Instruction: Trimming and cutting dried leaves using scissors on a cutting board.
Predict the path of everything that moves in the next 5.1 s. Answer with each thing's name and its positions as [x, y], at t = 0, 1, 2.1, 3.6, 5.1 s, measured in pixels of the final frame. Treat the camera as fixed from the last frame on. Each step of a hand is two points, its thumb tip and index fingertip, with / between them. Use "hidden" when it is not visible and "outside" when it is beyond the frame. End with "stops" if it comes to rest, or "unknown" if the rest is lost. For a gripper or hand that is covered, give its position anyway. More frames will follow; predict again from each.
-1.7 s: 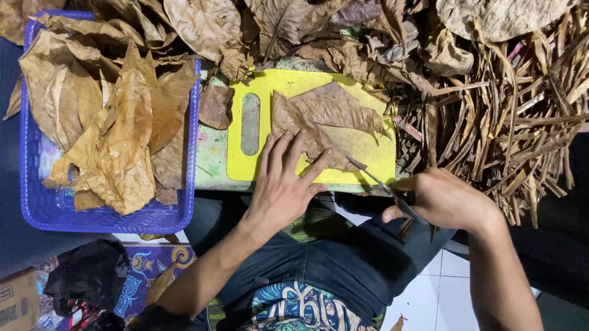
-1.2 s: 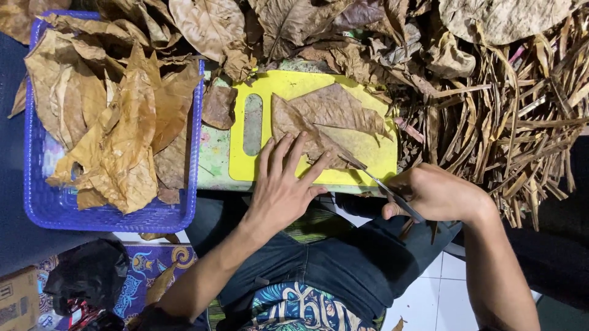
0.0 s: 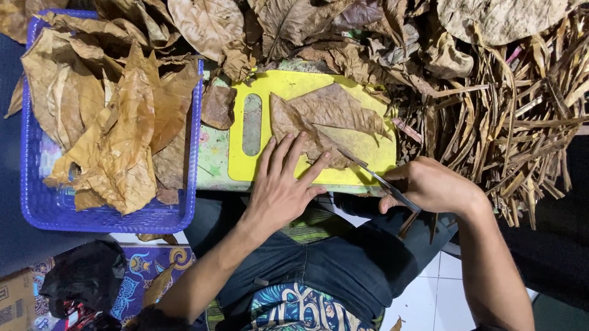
black-handled scissors: [385, 184] [375, 188] [376, 185] [365, 191] [366, 185]
left hand: [327, 187]/[328, 150] [324, 184]/[333, 162] [323, 186]/[333, 167] [319, 180]/[331, 159] [317, 180]/[330, 167]
right hand: [379, 208]/[383, 181] [365, 215]/[375, 189] [387, 202]/[374, 184] [352, 222]/[377, 218] [353, 218]/[374, 213]

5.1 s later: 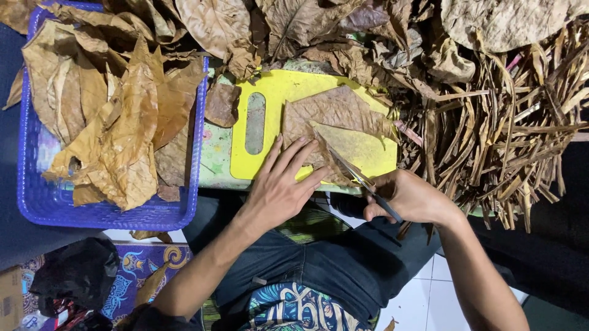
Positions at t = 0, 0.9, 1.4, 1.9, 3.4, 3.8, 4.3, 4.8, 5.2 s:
black-handled scissors: [367, 186] [360, 184] [355, 182] [354, 183] [350, 179] [363, 167] [358, 170] [381, 183] [423, 201]
brown dried leaf: [316, 133] [314, 134] [315, 134] [314, 135] [313, 138] [318, 145] stops
left hand: [318, 180]/[331, 167] [317, 180]/[327, 169] [318, 181]/[328, 172] [316, 182]/[327, 174] [311, 169]/[320, 160] [312, 172]/[322, 163] [313, 173]/[325, 161] [311, 174]/[321, 159] [312, 173]/[320, 157]
right hand: [354, 218]/[374, 213] [349, 215]/[374, 214] [340, 213]/[366, 211] [336, 212]/[364, 209] [333, 207]/[360, 196] [357, 202]/[374, 181] [350, 201]/[360, 162] [388, 204]/[390, 180] [439, 215]/[412, 201]

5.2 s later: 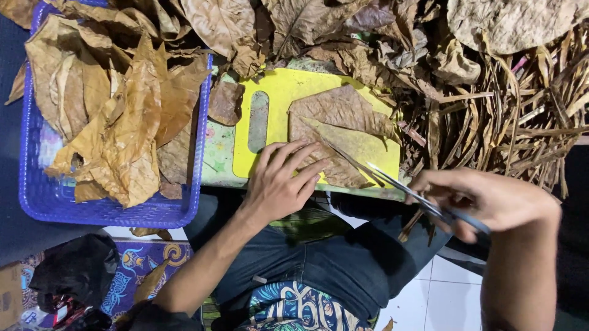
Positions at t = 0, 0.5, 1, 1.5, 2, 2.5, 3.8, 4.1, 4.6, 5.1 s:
black-handled scissors: [427, 203] [380, 182] [375, 177] [378, 180] [378, 179] [368, 170] [360, 160] [359, 163] [356, 166] [350, 168]
right hand: [443, 218]/[416, 203] [386, 206]/[377, 182] [380, 199]/[376, 186] [384, 203]/[392, 203] [381, 201]/[371, 177] [373, 194]/[367, 173] [360, 181]/[354, 161] [355, 186]/[356, 177] [353, 190]/[361, 186] [350, 193]/[355, 184]

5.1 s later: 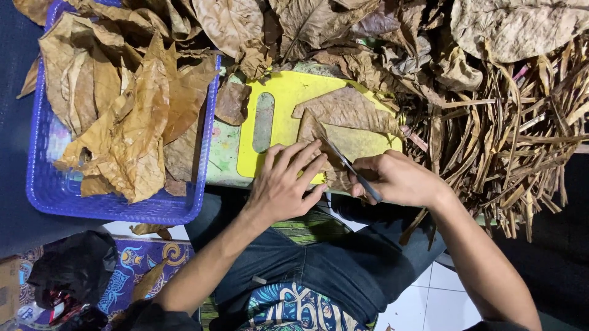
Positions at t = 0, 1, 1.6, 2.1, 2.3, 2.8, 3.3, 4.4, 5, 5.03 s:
black-handled scissors: [352, 170] [355, 165] [354, 163] [348, 159] [350, 158] [349, 157] [342, 149] stops
left hand: [326, 182]/[329, 154] [325, 184]/[329, 157] [326, 184]/[331, 159] [324, 185]/[332, 161] [318, 175]/[326, 153] [318, 175]/[328, 156] [317, 174]/[329, 158] [321, 174]/[327, 152] stops
right hand: [351, 195]/[356, 186] [355, 191]/[355, 172] [353, 187]/[356, 174] [346, 183]/[349, 161] [349, 182]/[352, 158] [346, 180]/[350, 160] [349, 171]/[346, 150] [340, 175]/[347, 162] [345, 171]/[344, 156] [344, 170]/[345, 153]

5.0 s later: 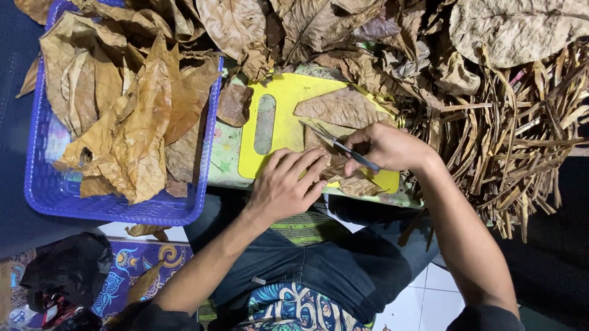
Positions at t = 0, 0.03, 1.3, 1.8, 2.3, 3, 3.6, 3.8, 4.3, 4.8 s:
brown dried leaf: [333, 162] [334, 162] [327, 165] [328, 166] [330, 168] [336, 169] [333, 167] [332, 166] [324, 174] [322, 174]
triangular brown leaf half: [341, 108] [341, 108] [341, 108] [341, 108] [341, 108] [341, 108] [340, 100] [337, 103] [331, 153] [320, 158]
thin leaf midrib strip: [324, 128] [324, 128] [352, 141] [378, 167] hidden hidden hidden hidden hidden hidden
left hand: [325, 177]/[329, 156] [326, 179]/[329, 156] [316, 163]/[318, 149] [309, 163]/[314, 150] [306, 169]/[309, 152] [331, 186]/[324, 159] [324, 184]/[321, 165] [324, 186]/[320, 165] [324, 190]/[296, 181] [323, 186]/[329, 151]
right hand: [346, 174]/[346, 158] [346, 172]/[346, 156] [376, 163]/[368, 148] [389, 172]/[380, 151] [457, 186]/[449, 154] [401, 141]/[401, 134] [366, 133]/[375, 112] [365, 138]/[376, 114] [379, 168]/[378, 151] [353, 157]/[344, 150]

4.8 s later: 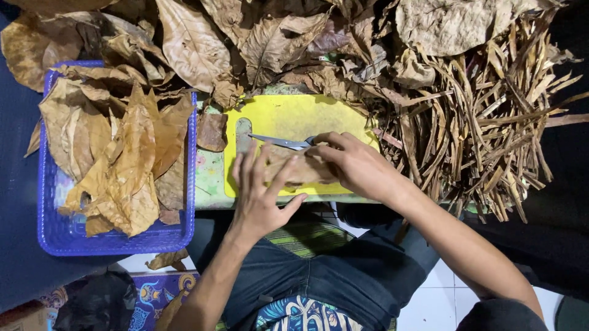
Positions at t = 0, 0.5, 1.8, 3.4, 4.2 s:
black-handled scissors: [293, 144] [315, 129] stops
brown dried leaf: [300, 180] [297, 170] [291, 178] hidden [138, 162]
left hand: [305, 192]/[299, 157] [287, 178]/[291, 163] [259, 173]/[270, 146] [197, 33]/outside outside
right hand: [325, 160]/[316, 155] [329, 151]/[332, 121] [311, 181]/[318, 167] [330, 158]/[323, 138] [333, 160]/[324, 138]

